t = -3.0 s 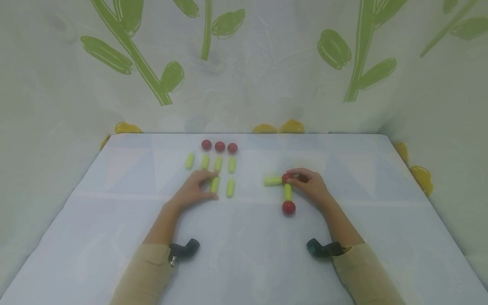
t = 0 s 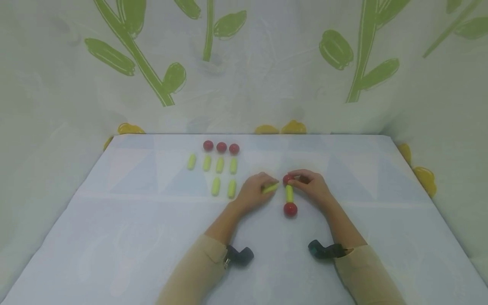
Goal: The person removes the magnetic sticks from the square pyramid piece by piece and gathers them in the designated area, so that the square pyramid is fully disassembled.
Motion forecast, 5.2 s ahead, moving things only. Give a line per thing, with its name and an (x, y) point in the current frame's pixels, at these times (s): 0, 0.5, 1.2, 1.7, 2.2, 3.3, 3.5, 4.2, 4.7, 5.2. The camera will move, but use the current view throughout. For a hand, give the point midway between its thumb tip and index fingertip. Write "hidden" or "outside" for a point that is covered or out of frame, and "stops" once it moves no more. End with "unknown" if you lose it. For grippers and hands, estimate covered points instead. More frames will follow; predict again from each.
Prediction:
yellow-green magnetic stick: (271, 188) (270, 198) (262, 195) (231, 188) (206, 188) (201, 185) stops
left hand: (275, 187) (274, 200) (263, 197) (232, 188) (204, 188) (198, 185) (205, 185) (249, 194) (282, 206) (292, 213)

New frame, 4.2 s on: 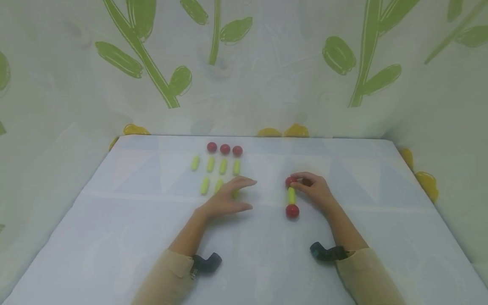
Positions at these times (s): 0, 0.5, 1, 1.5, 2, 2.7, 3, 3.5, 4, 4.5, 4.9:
red magnetic ball: (292, 211) (292, 211) (289, 210) (274, 199) (271, 191) (270, 190) (271, 190) (269, 189) (272, 190) (269, 179) (254, 169)
yellow-green magnetic stick: (291, 196) (291, 196) (291, 194) (287, 190) stops
red magnetic ball: (291, 182) (290, 183) (291, 181) (299, 182) (301, 187) (300, 190) (301, 189) stops
left hand: (252, 195) (284, 208) (295, 215) (280, 201) (274, 191) (273, 190) (273, 189) (272, 189) (274, 190) (272, 179) (254, 168)

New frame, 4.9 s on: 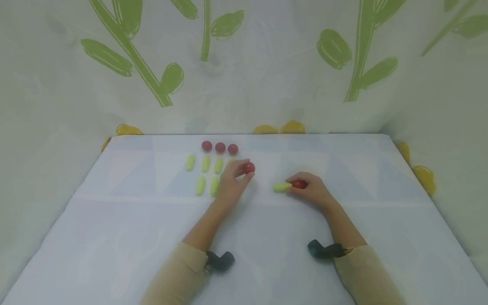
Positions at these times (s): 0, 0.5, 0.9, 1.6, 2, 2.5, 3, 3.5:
red magnetic ball: (249, 168) (216, 161) (200, 156) (192, 145) stops
left hand: (249, 167) (216, 160) (199, 155) (190, 143) (189, 143) (190, 144) (185, 145) (189, 152)

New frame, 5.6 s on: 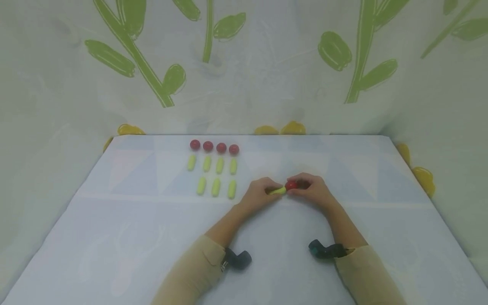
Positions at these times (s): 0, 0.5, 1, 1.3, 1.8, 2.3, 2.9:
yellow-green magnetic stick: (278, 191) (273, 183) (251, 174) (233, 173) (202, 173) (179, 177) (184, 181)
red magnetic ball: (291, 185) (295, 177) (291, 176) (286, 172) (279, 165) (265, 157) (251, 150)
left hand: (281, 192) (276, 182) (253, 172) (234, 171) (200, 171) (178, 175) (183, 178)
right hand: (287, 186) (293, 176) (288, 176) (282, 172) (277, 165) (263, 156) (248, 149)

